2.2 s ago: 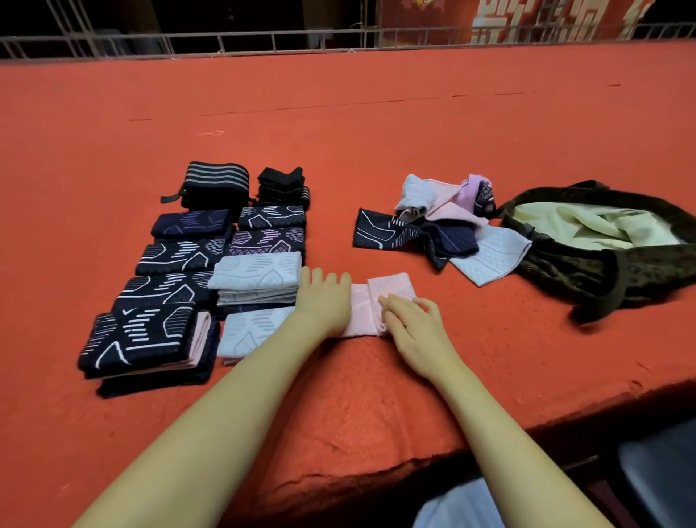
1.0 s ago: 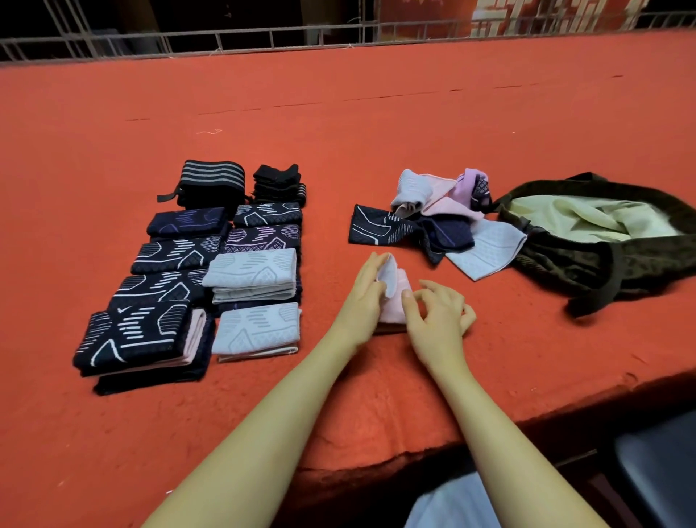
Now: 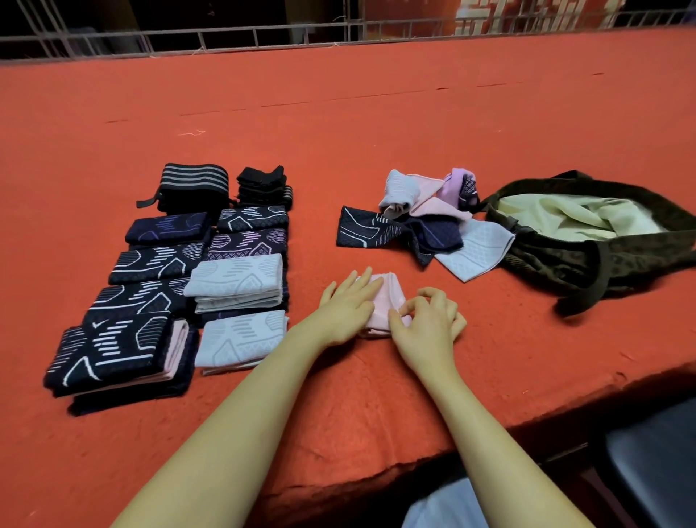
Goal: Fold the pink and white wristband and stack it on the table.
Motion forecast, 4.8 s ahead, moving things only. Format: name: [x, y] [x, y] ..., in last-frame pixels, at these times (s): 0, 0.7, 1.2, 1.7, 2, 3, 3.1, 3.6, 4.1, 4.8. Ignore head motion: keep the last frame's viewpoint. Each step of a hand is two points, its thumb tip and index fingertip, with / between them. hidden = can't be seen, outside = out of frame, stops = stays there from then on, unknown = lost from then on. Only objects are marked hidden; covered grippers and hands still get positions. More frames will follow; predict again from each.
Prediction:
pink and white patterned wristband: [383, 304] [388, 304] [332, 315] [253, 306] [224, 326] [238, 328] stops
left hand: [365, 301]/[381, 273] [379, 303]/[388, 277] [322, 294]/[325, 287] [235, 303]/[237, 301] [202, 342]/[199, 343] [217, 345]/[216, 329] [217, 347]/[216, 333] [245, 325]/[244, 308] [374, 283]/[373, 254] [393, 243]/[390, 223]
right hand: [394, 310]/[400, 314] [402, 310]/[413, 313] [346, 309]/[349, 302] [266, 302]/[267, 292] [239, 335]/[239, 311] [251, 322]/[255, 295] [253, 324]/[256, 293] [278, 320]/[281, 290] [410, 269]/[423, 248] [415, 255]/[415, 255]

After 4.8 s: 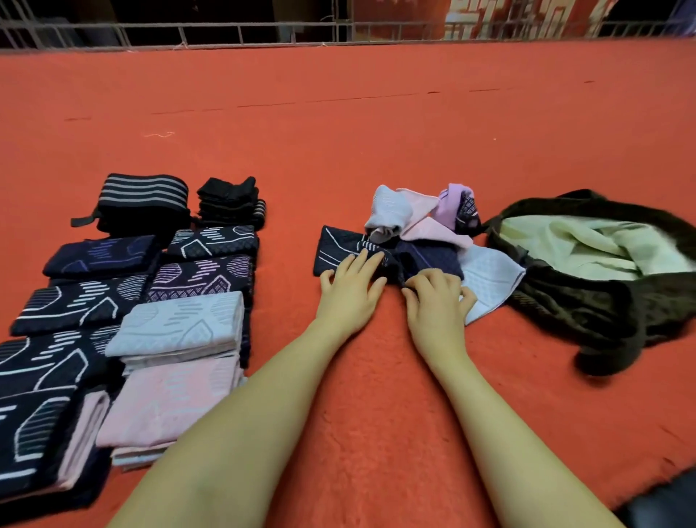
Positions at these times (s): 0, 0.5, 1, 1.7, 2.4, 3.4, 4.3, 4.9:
black wristband with white lines: [362, 255] [365, 272] [360, 355] [360, 372] [331, 370] [329, 367] [365, 368] [371, 368]
left hand: [381, 275]/[378, 249] [397, 292]/[393, 283] [400, 370]/[385, 369] [363, 400]/[365, 360] [308, 376]/[305, 351] [279, 361]/[297, 319] [356, 370]/[358, 329] [361, 380]/[372, 342]
right hand: [407, 292]/[407, 290] [429, 276]/[421, 271] [429, 331]/[420, 324] [419, 381]/[454, 343] [346, 410]/[340, 388] [344, 382]/[344, 339] [375, 365]/[387, 376] [396, 377]/[405, 377]

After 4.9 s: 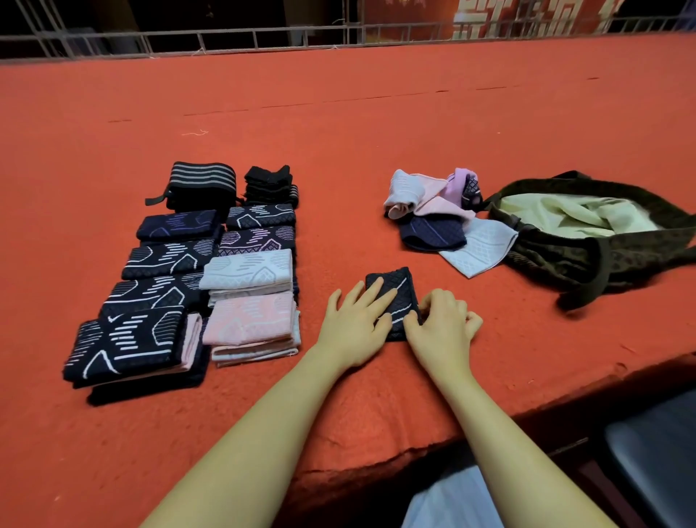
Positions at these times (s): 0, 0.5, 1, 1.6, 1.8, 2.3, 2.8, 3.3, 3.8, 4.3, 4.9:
black wristband with white lines: [394, 304] [385, 300] [339, 310] [290, 272] [267, 279] [230, 312] [243, 314] [233, 314] stops
navy wristband with purple lines: [433, 232] [433, 232] [433, 232] [433, 232] [433, 232] [433, 232] [433, 232] [433, 232] [433, 232] [426, 230] [409, 262]
rolled white and pink wristband: [402, 193] [402, 193] [402, 193] [402, 193] [402, 193] [402, 193] [402, 193] [402, 193] [402, 193] [402, 193] [382, 222]
long pale pink wristband: [436, 198] [436, 198] [436, 198] [436, 198] [436, 198] [436, 198] [436, 198] [436, 198] [436, 198] [436, 198] [426, 223]
left hand: [387, 311]/[394, 285] [381, 285]/[390, 252] [323, 299]/[324, 292] [273, 271]/[270, 260] [242, 276]/[243, 272] [214, 331]/[210, 329] [235, 346]/[231, 327] [305, 307]/[305, 294] [411, 271]/[410, 240] [410, 250]/[410, 243] [400, 280]/[403, 273]
right hand: [414, 309]/[420, 308] [401, 307]/[408, 301] [348, 305]/[349, 294] [300, 271]/[295, 254] [276, 278]/[273, 262] [237, 322]/[234, 304] [252, 338]/[245, 311] [341, 298]/[332, 284] [438, 263]/[449, 238] [434, 247]/[433, 251] [413, 278]/[411, 284]

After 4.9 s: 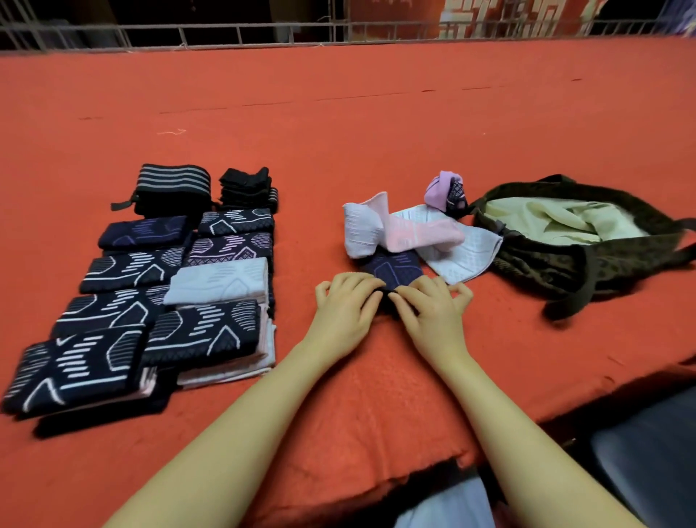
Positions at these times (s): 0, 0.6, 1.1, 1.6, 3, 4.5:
navy wristband with purple lines: [391, 272] [365, 319] [367, 315] [317, 347] [348, 345] [379, 333]
rolled white and pink wristband: [363, 229] [319, 245] stops
long pale pink wristband: [409, 231] [387, 258] stops
left hand: [381, 292]/[385, 283] [358, 345]/[354, 331] [361, 342]/[358, 337] [295, 325]/[285, 331] [354, 293]/[359, 278] [404, 341]/[388, 304]
right hand: [395, 290]/[394, 295] [375, 329]/[380, 307] [368, 355]/[378, 358] [314, 327]/[323, 339] [367, 298]/[347, 261] [440, 325]/[466, 317]

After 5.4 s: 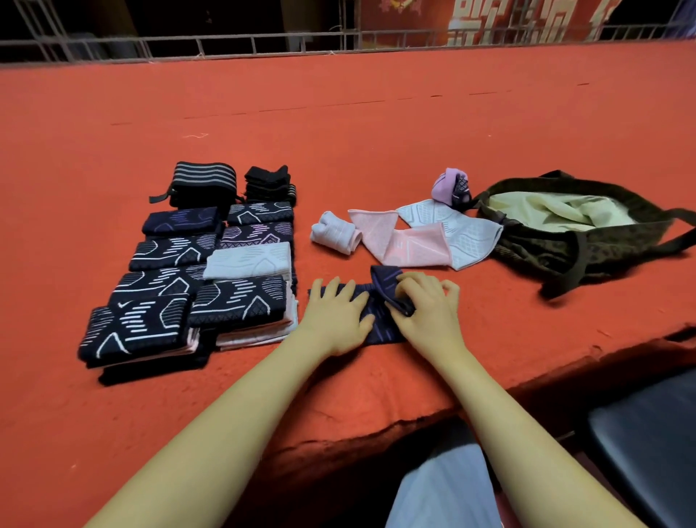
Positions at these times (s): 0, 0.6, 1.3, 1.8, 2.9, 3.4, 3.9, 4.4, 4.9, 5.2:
navy wristband with purple lines: [375, 310] [356, 315] [369, 308] [393, 307] [390, 302] [327, 258] [256, 203] [253, 217] [262, 230] [263, 229]
left hand: [370, 312]/[365, 287] [337, 289]/[326, 275] [365, 266]/[357, 239] [388, 298]/[384, 276] [384, 281]/[391, 247] [303, 241]/[304, 234] [226, 198]/[229, 195] [236, 217]/[236, 215] [249, 236]/[249, 218] [247, 235]/[247, 218]
right hand: [389, 304]/[398, 302] [368, 311]/[370, 280] [379, 311]/[372, 305] [416, 295]/[413, 302] [398, 298]/[404, 295] [334, 247]/[335, 241] [259, 195]/[259, 185] [248, 213]/[252, 209] [266, 227]/[258, 222] [271, 226]/[267, 214]

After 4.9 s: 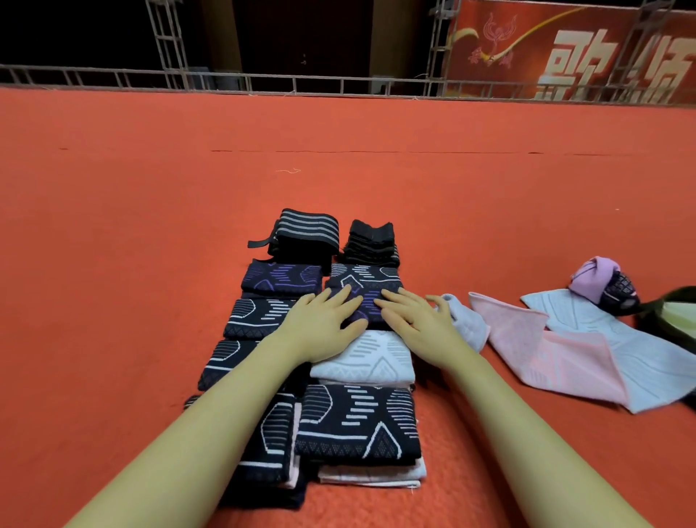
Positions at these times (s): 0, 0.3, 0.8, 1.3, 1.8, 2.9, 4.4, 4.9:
rolled white and pink wristband: [465, 322] [465, 322] [461, 326] [462, 327] [520, 369] [509, 420] [510, 410] [503, 399]
left hand: [363, 318]/[361, 291] [361, 316]/[358, 291] [446, 339]/[441, 316] [451, 334]/[452, 312] [527, 367]/[509, 370] [502, 417]/[496, 409] [514, 409]/[480, 400] [497, 397]/[471, 386]
right hand: [383, 309]/[370, 297] [390, 310]/[383, 290] [468, 347]/[458, 317] [485, 357]/[476, 339] [559, 370]/[538, 346] [536, 421]/[536, 420] [513, 424]/[532, 410] [516, 398]/[537, 404]

